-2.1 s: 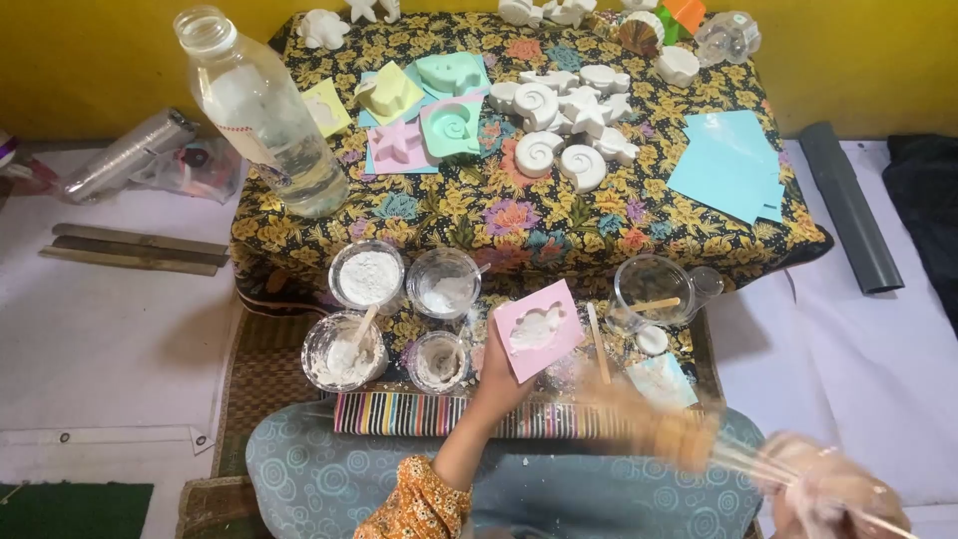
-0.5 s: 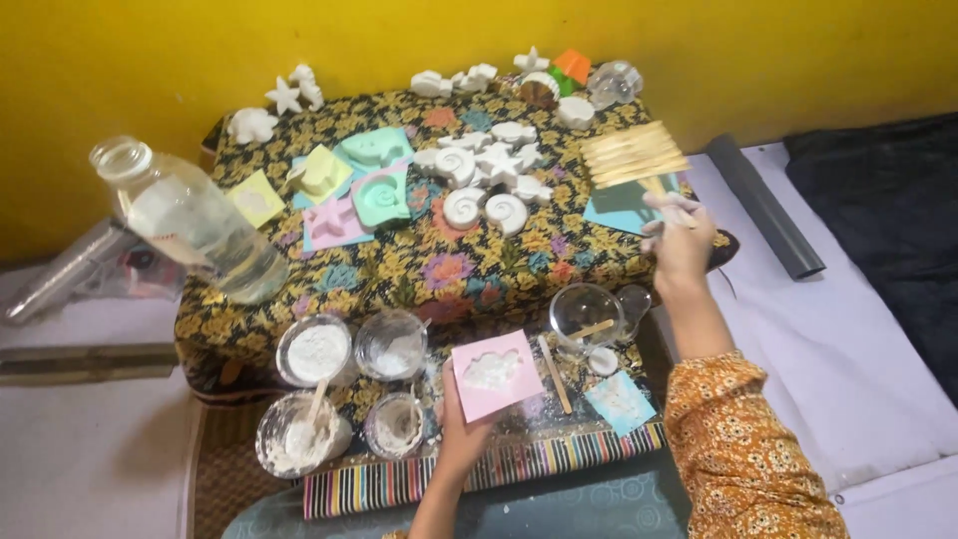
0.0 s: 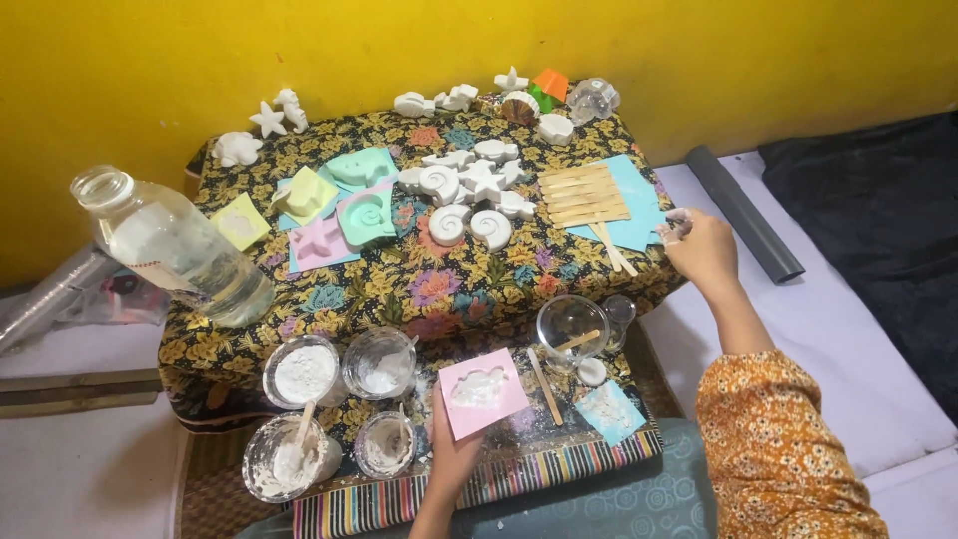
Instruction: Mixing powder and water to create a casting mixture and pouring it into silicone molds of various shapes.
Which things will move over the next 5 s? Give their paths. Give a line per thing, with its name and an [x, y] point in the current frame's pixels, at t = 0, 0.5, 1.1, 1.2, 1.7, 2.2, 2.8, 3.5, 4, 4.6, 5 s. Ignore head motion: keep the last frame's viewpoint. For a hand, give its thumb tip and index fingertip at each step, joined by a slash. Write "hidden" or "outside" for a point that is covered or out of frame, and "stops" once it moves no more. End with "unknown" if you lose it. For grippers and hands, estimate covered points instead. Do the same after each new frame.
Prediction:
pink silicone fish mold: [482, 392] [477, 399] [479, 395] [479, 395] [460, 419] [462, 412] [525, 422] [481, 402] [366, 282] stops
light blue square sheet: [635, 210] [634, 205] [661, 188] [674, 185] [502, 378] [479, 410] [529, 428] [478, 409] [366, 285] stops
left hand: [497, 409]/[458, 373] [489, 415]/[455, 381] [490, 414]/[450, 378] [489, 414]/[456, 381] [498, 411]/[457, 375] [502, 424]/[474, 387] [503, 418]/[484, 377] [457, 428]/[468, 416] [482, 461]/[490, 453] stops
right hand: [658, 231]/[666, 219] [613, 228]/[661, 217] [687, 181]/[695, 172] [701, 182]/[705, 178] [537, 356]/[552, 363] [503, 412]/[483, 382] [552, 412]/[514, 405] [481, 411]/[485, 375] [357, 279]/[378, 245] [382, 275]/[368, 244] [393, 308]/[386, 270]

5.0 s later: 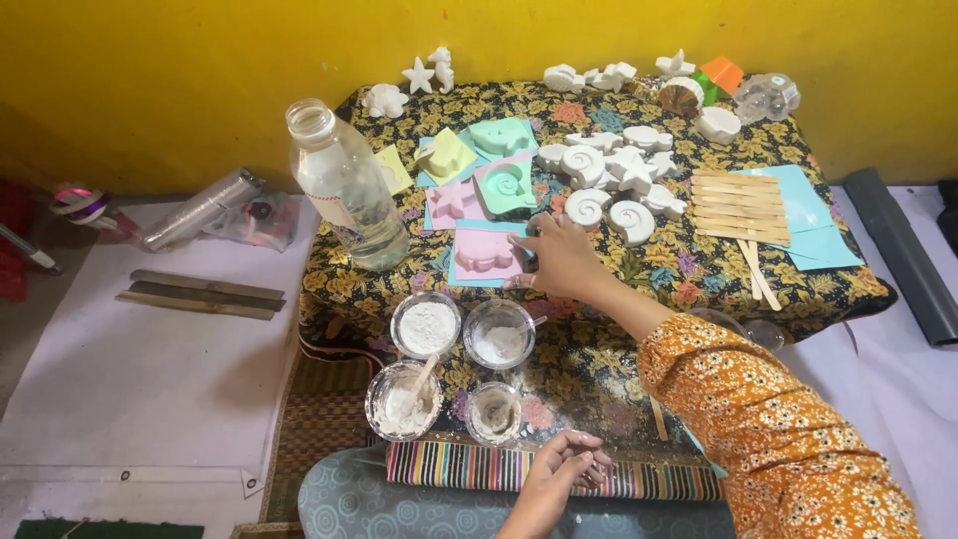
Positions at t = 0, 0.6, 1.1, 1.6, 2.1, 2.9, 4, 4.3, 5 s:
small plastic mixing cup: [494, 413] [494, 413] [494, 413] [502, 415] [517, 423] [491, 414] [513, 411] stops
clear plastic spoon, plaster-coated: hidden hidden hidden [525, 415] [559, 429] [489, 420] [479, 380] [483, 379] [489, 378]
wooden stirring stick: [424, 374] [424, 374] [424, 374] [424, 374] [424, 374] [424, 374] [543, 405] [527, 408] [525, 401]
left hand: [588, 450]/[599, 446] [565, 447]/[574, 445] [527, 467]/[517, 468] [513, 437]/[496, 404] [528, 449]/[500, 393] [506, 414]/[501, 401] [493, 395]/[497, 384] [493, 387]/[500, 379] [502, 380]/[508, 389]
right hand: [515, 281]/[513, 242] [485, 164]/[497, 145] [529, 310]/[526, 285] [532, 425]/[522, 409] [593, 437]/[575, 428] [497, 400]/[479, 393] [578, 402]/[567, 409] [542, 430]/[533, 413] [536, 421]/[537, 421]

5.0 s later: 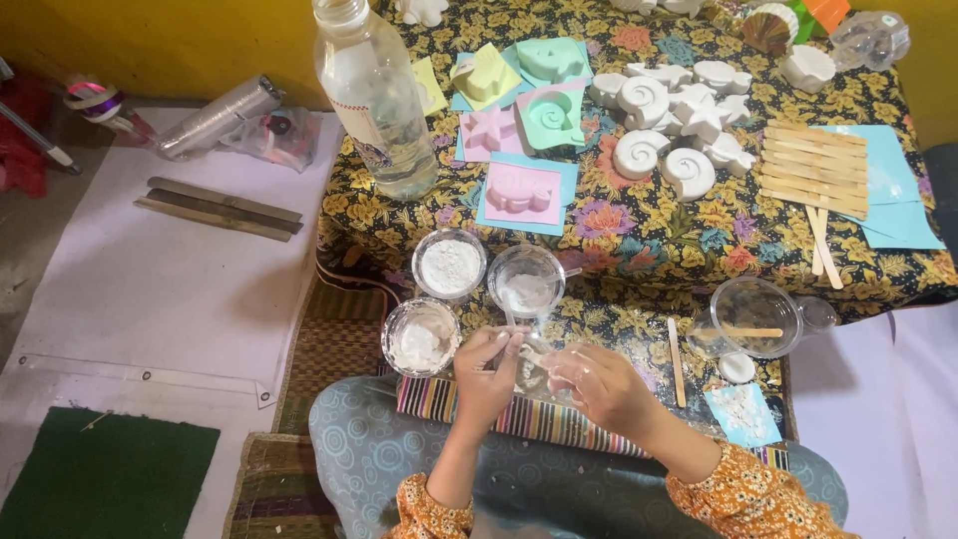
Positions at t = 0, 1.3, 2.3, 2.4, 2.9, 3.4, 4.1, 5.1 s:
wooden stirring stick: [542, 353] [550, 356] [569, 350] [566, 353] [571, 345] [568, 361] [563, 345] [560, 347]
right hand: [552, 374]/[553, 374] [558, 371]/[551, 365] [588, 348]/[584, 352] [588, 347]/[588, 351] [600, 340]/[599, 347] [589, 355]/[587, 358] [579, 352]/[568, 350] [578, 350]/[558, 347]

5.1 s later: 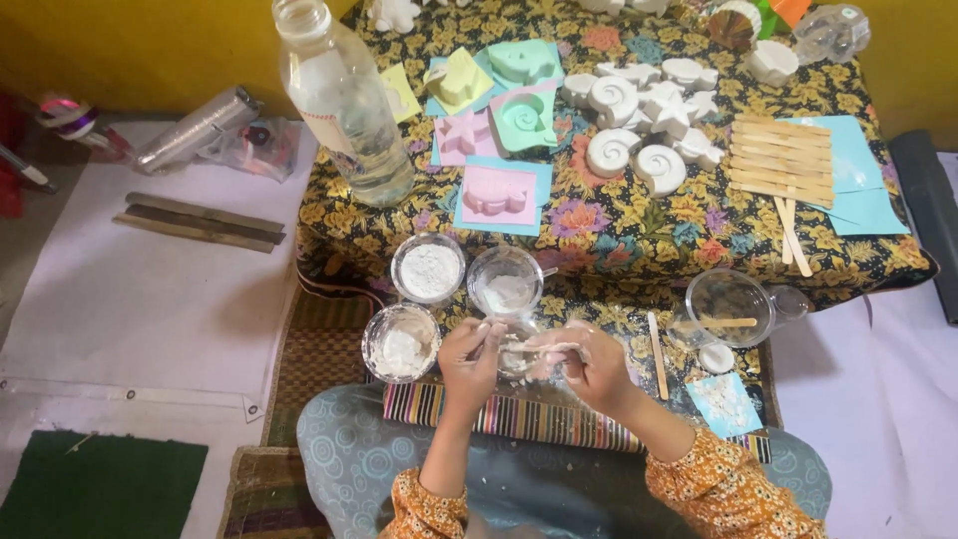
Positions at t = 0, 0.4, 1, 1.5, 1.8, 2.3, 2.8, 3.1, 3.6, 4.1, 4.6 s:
small plastic mixing cup: [516, 350] [516, 350] [516, 350] [516, 350] [516, 350] [516, 350] [516, 350] [516, 350] [516, 350] [493, 339] [496, 337]
clear plastic spoon, plaster-coated: [489, 322] [491, 327] [488, 385] [484, 372] [485, 372] [465, 369] [319, 321] [367, 293] [358, 302] stops
wooden stirring stick: [540, 347] [557, 350] [543, 357] [555, 395] [540, 364] [547, 359] [433, 317] [426, 301] [421, 322] stops
clear plastic spoon: [542, 273] [542, 273] [542, 273] [542, 273] [542, 273] [542, 273] [542, 273] [542, 273] [525, 289] [523, 295] [528, 289]
left hand: [503, 326]/[511, 336] [505, 330]/[516, 333] [506, 377]/[513, 376] [499, 361]/[503, 360] [502, 365]/[507, 360] [484, 364]/[480, 358] [351, 333]/[349, 326] [377, 318]/[374, 310] [520, 409]/[468, 378] [537, 353]/[486, 315] [544, 359]/[476, 309]
right hand: [557, 350]/[538, 347] [567, 344]/[564, 347] [569, 379]/[565, 369] [567, 425]/[565, 404] [565, 383]/[566, 372] [562, 369]/[568, 360] [435, 292]/[441, 299] [424, 307]/[429, 297] [534, 295]/[519, 293] [549, 306]/[535, 306] [538, 279]/[538, 303]

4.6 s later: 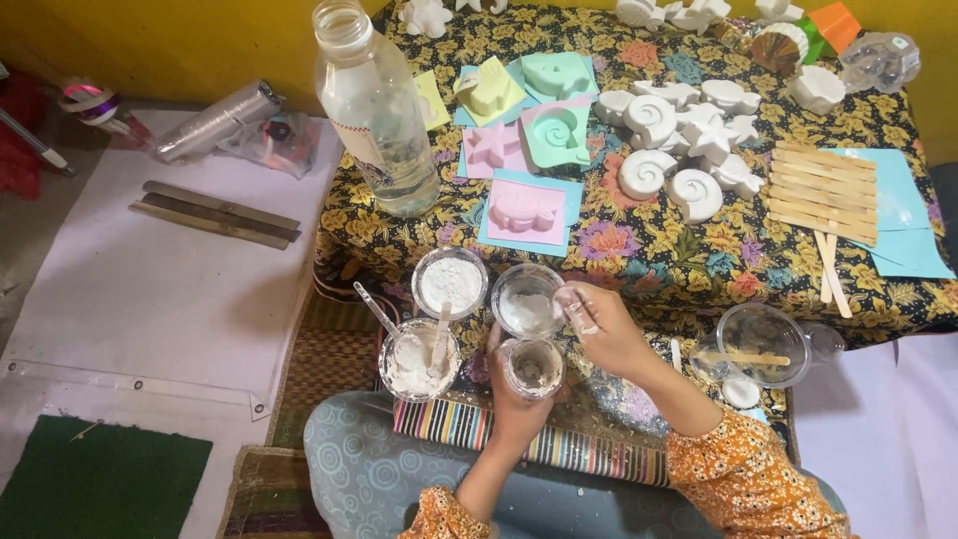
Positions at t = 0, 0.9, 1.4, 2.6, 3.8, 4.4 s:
clear plastic spoon: [554, 307] [577, 323] [568, 310] [567, 292] [539, 307] [549, 299]
left hand: [565, 379]/[498, 323] [561, 378]/[519, 341] [558, 382]/[528, 343] [551, 388]/[521, 343] [557, 390]/[493, 319] [558, 395]/[498, 312]
right hand: [566, 298]/[565, 323] [636, 306]/[632, 321] [604, 335]/[588, 331] [623, 273]/[611, 293] [551, 309]/[548, 312] [563, 297]/[555, 305]

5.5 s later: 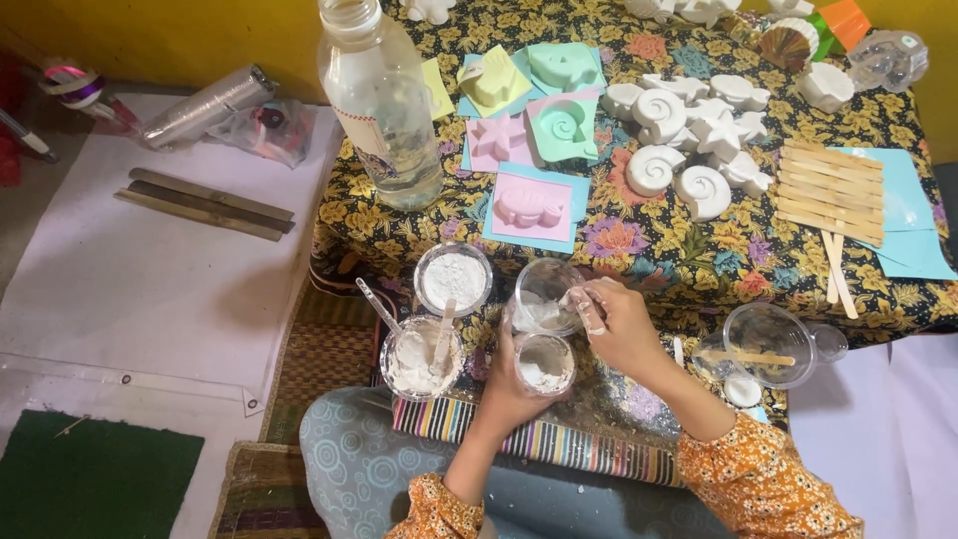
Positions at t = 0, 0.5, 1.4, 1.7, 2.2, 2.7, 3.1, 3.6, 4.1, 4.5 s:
small plastic mixing cup: [543, 365] [537, 360] [522, 369] [522, 371] [530, 385] [529, 384] [521, 370] [522, 364] [520, 360] [526, 368]
clear plastic spoon: [558, 307] [562, 302] [571, 289] [570, 345] [568, 404] [554, 399] [530, 313] [549, 301] [563, 291] [557, 390]
clear cup with a little powder: [548, 296] [545, 294] [521, 302] stops
left hand: [576, 396]/[513, 303] [562, 392]/[501, 310] [550, 395]/[498, 343] [550, 394]/[514, 348] [555, 401]/[530, 355] [558, 403]/[532, 357] [552, 391]/[482, 331] [553, 390]/[486, 315] [548, 390]/[476, 320] [558, 390]/[482, 328]
right hand: [578, 286]/[573, 310] [599, 285]/[578, 299] [633, 272]/[618, 283] [632, 329]/[612, 341] [598, 434]/[585, 419] [593, 397]/[564, 395] [548, 313]/[532, 313] [578, 285]/[560, 296] [631, 279]/[606, 282] [596, 407]/[569, 396]

